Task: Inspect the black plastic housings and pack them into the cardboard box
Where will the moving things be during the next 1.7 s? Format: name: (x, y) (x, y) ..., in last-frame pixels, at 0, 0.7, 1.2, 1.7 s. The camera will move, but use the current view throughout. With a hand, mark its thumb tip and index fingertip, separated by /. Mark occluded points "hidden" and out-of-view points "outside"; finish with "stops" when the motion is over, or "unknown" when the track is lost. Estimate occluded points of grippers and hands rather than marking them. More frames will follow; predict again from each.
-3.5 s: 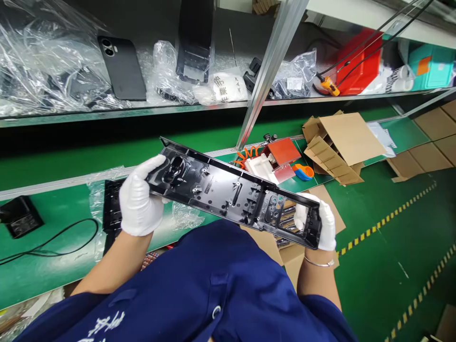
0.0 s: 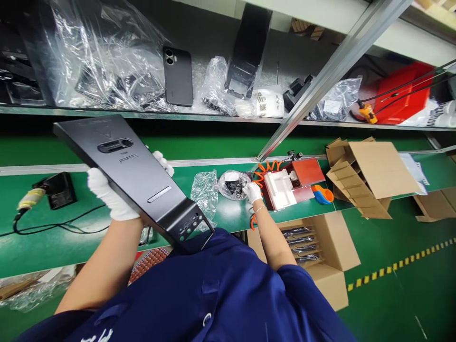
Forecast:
long black plastic housing: (139, 181) (167, 196) (213, 189) (210, 191)
small black plastic insert: hidden (243, 175) (216, 160) (203, 157)
left hand: (79, 169)/(148, 150) (105, 170)/(158, 147) (196, 178)/(210, 158) (192, 177)/(209, 166)
right hand: (245, 181)/(245, 184) (248, 172)/(247, 169) (218, 163)/(222, 162) (204, 152)/(215, 147)

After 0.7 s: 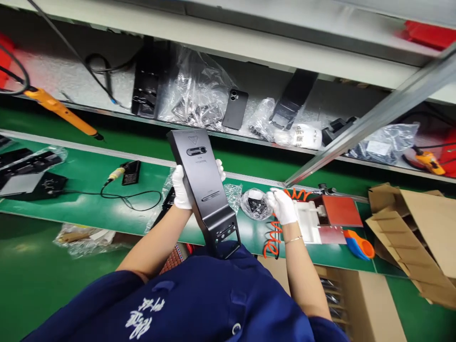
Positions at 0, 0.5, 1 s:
long black plastic housing: (207, 193) (240, 198) (237, 199)
small black plastic insert: (267, 195) (251, 173) (239, 169)
left hand: (179, 164)/(210, 155) (231, 185)/(243, 172) (227, 183)/(240, 178)
right hand: (272, 192)/(272, 190) (253, 175)/(255, 176) (241, 165)/(251, 163)

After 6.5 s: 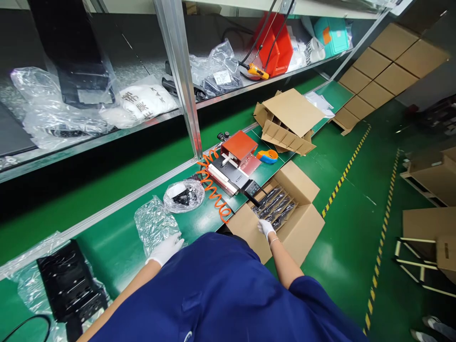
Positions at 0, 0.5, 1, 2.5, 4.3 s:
long black plastic housing: (242, 182) (243, 183) (259, 194) (43, 105) (179, 192)
right hand: (258, 213)/(257, 214) (264, 199)/(265, 200) (295, 196)/(296, 190) (144, 197)/(155, 165) (232, 182)/(225, 167)

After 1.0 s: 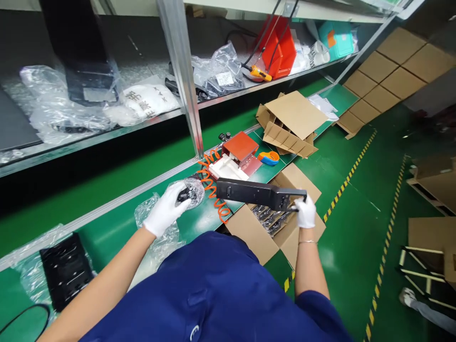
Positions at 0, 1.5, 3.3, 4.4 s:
long black plastic housing: (258, 195) (45, 99) (177, 189) (202, 199)
left hand: (193, 200)/(190, 187) (131, 195)/(115, 170) (141, 205)/(137, 214) (124, 206)/(129, 207)
right hand: (294, 197)/(295, 192) (140, 191)/(152, 161) (228, 180)/(223, 166) (266, 173)/(270, 159)

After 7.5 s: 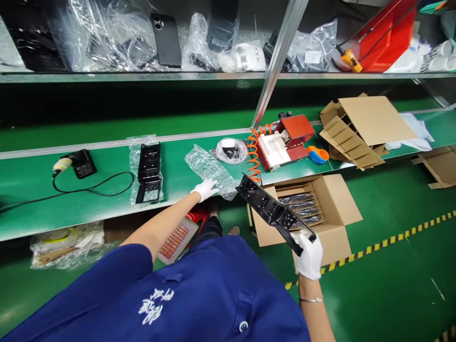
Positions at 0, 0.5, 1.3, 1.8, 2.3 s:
long black plastic housing: (274, 212) (280, 216) (250, 181) (236, 174) (238, 189)
clear plastic bag: (212, 172) (178, 164) (177, 145) (184, 150) (189, 154)
left hand: (217, 189)/(216, 183) (207, 182)/(201, 172) (195, 171)/(194, 173) (208, 166)/(206, 171) (212, 175)/(207, 177)
right hand: (298, 234)/(303, 235) (307, 240)/(311, 242) (273, 194)/(278, 197) (258, 193)/(262, 194) (261, 198)/(264, 203)

